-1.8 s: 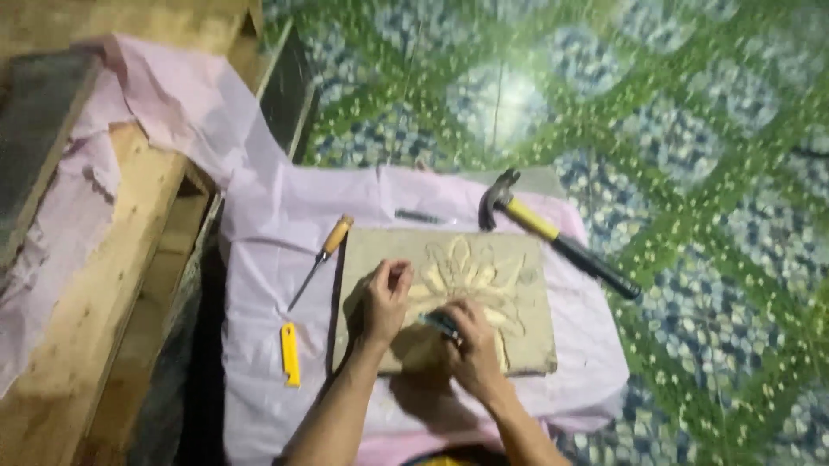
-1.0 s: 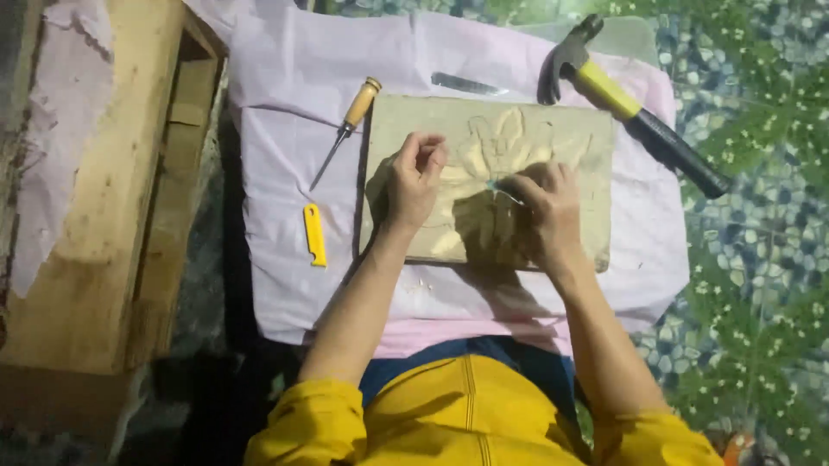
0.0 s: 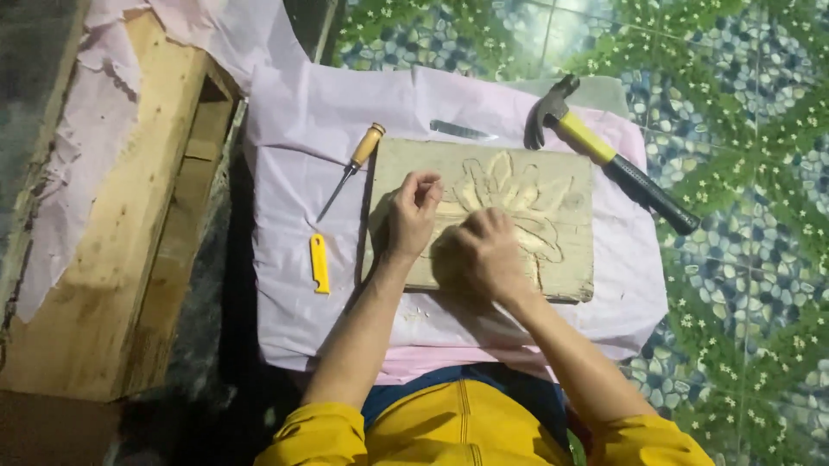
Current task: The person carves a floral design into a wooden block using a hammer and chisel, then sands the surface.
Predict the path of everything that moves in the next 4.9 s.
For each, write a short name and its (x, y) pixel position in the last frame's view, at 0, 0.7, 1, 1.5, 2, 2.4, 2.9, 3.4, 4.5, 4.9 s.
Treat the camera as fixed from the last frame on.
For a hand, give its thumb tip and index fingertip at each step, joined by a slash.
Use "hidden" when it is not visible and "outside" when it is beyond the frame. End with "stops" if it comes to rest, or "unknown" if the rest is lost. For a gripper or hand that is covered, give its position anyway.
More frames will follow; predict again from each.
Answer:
small folded blue-green sandpaper: (459, 234) (465, 232) (478, 235) (463, 237) (465, 235) (460, 236) (461, 234) (461, 233) (462, 235) (457, 247)
right hand: (457, 243)/(455, 240) (466, 238)/(461, 233) (489, 238)/(483, 234) (473, 236)/(468, 233) (474, 242)/(470, 229) (471, 242)/(466, 235) (470, 242)/(464, 231) (469, 243)/(464, 230) (472, 239)/(462, 236) (457, 249)/(457, 246)

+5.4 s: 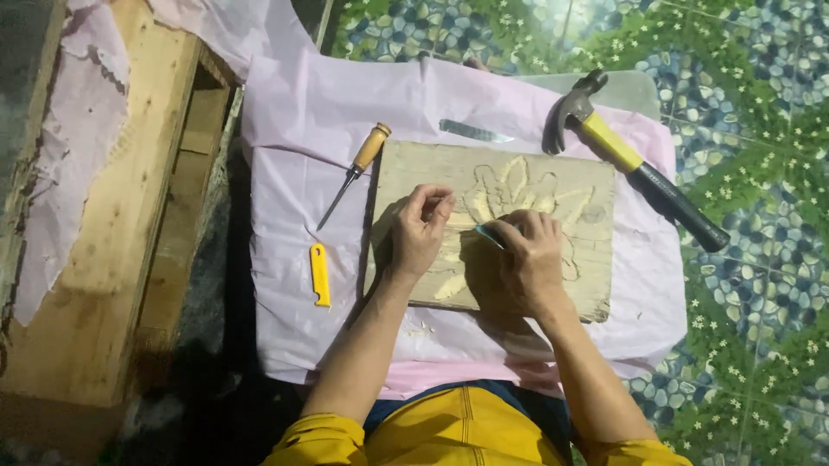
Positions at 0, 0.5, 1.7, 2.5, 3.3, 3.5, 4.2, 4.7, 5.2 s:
small folded blue-green sandpaper: (490, 236) (468, 227) (480, 221) (484, 220) (491, 219) (504, 237) (523, 232) (497, 225) (499, 233)
right hand: (500, 240)/(487, 227) (463, 233)/(460, 225) (491, 220)/(481, 216) (496, 225)/(487, 216) (498, 221)/(494, 215) (510, 237)/(503, 236) (531, 235)/(526, 234) (486, 219)/(500, 229) (506, 240)/(501, 233)

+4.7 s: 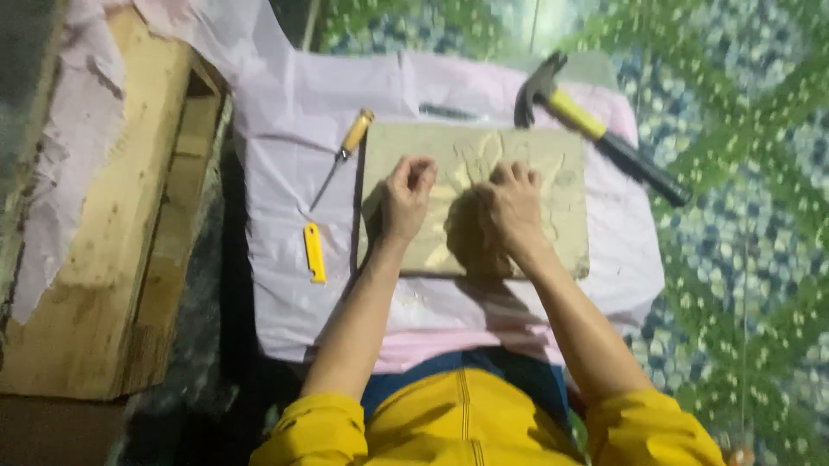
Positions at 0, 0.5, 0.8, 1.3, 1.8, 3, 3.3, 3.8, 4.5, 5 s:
small folded blue-green sandpaper: (482, 194) (485, 203) (502, 173) (481, 183) (484, 195) (529, 173) (432, 185) (455, 189) (448, 205) (459, 211)
left hand: (431, 166)/(432, 165) (433, 168)/(431, 168) (431, 167)/(431, 169) (433, 163)/(432, 164) (453, 175)/(451, 162) (410, 170)/(408, 171) (418, 160)/(413, 164) (415, 169)/(415, 173) (409, 146)/(408, 152) (412, 145)/(412, 152)
right hand: (471, 188)/(486, 198) (493, 210)/(487, 203) (502, 181)/(499, 171) (488, 182)/(484, 182) (469, 203)/(457, 186) (520, 176)/(511, 163) (425, 192)/(426, 185) (448, 197)/(449, 194) (446, 203)/(445, 207) (466, 211)/(460, 210)

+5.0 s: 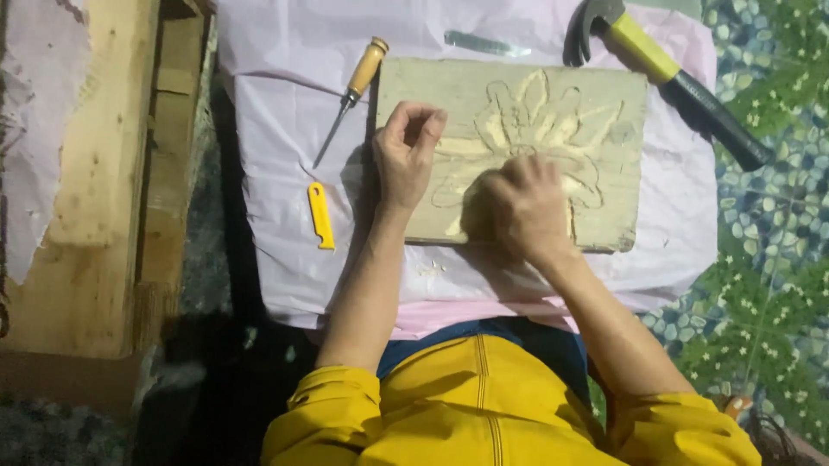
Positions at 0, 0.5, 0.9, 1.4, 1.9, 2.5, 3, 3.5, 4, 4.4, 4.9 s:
small folded blue-green sandpaper: (487, 189) (507, 218) (488, 205) (511, 199) (515, 237) (528, 195) (540, 191) (518, 182) (504, 160) (534, 175) (496, 157)
left hand: (441, 113)/(439, 120) (469, 155)/(461, 153) (461, 175)/(452, 173) (459, 176)/(451, 177) (453, 178)/(447, 180) (560, 444)/(590, 460) (572, 442)/(573, 447) (533, 238)/(546, 230) (483, 112)/(477, 112) (466, 108)/(462, 111) (462, 108)/(460, 110)
right hand: (496, 189)/(488, 188) (515, 211)/(506, 210) (491, 194)/(490, 195) (516, 191)/(512, 194) (520, 234)/(511, 237) (535, 203)/(525, 184) (547, 202)/(537, 182) (519, 189)/(516, 168) (501, 152)/(506, 155) (534, 178)/(529, 172) (493, 153)/(493, 152)

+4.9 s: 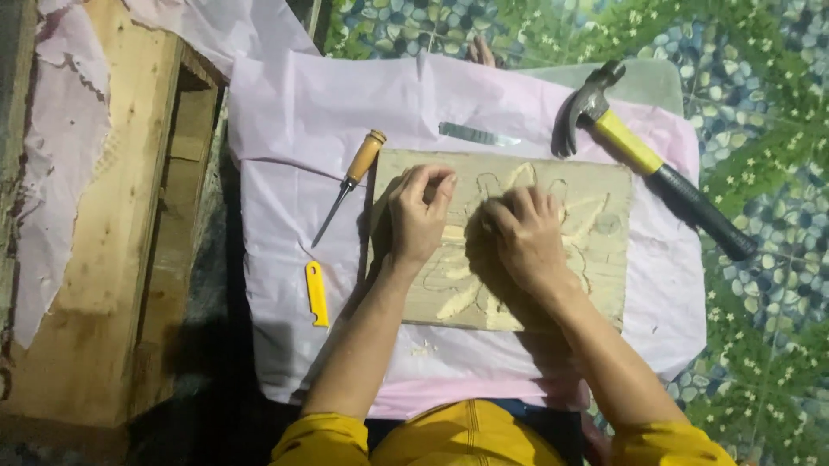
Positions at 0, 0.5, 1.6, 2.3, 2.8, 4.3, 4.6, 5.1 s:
small folded blue-green sandpaper: (490, 215) (518, 239) (461, 236) (490, 244) (517, 225) (514, 241) (459, 270) (469, 262)
left hand: (453, 175)/(451, 174) (452, 176)/(450, 175) (429, 168)/(429, 169) (436, 171)/(432, 172) stops
right hand: (487, 211)/(487, 210) (519, 242)/(517, 235) (451, 234)/(450, 232) (488, 241)/(487, 237) (523, 219)/(511, 216) (524, 231)/(506, 237) (456, 257)/(452, 262) (473, 256)/(467, 258)

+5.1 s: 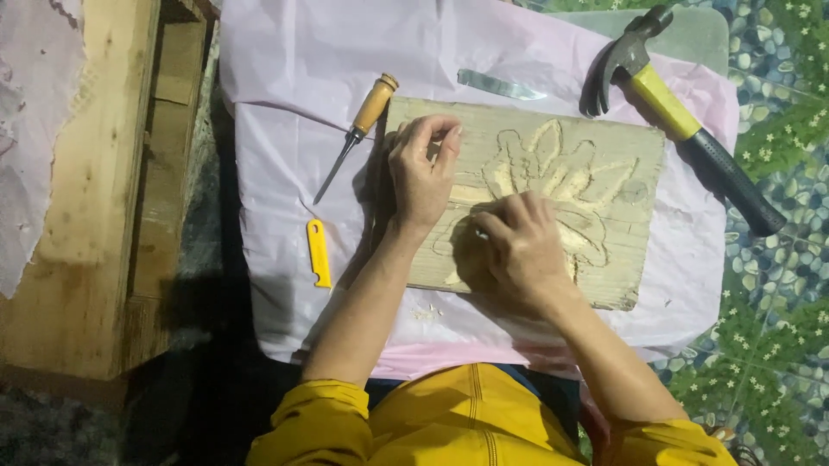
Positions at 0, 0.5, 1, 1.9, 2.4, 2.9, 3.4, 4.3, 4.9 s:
small folded blue-green sandpaper: (481, 230) (472, 254) (549, 222) (528, 242) (490, 261) (535, 255) (541, 255) (551, 239) (485, 248)
right hand: (486, 224)/(480, 225) (482, 245)/(468, 243) (559, 225)/(545, 213) (518, 236)/(521, 232) (488, 255)/(483, 253) (538, 253)/(528, 244) (539, 256)/(534, 244) (551, 241)/(545, 228) (494, 237)/(482, 240)

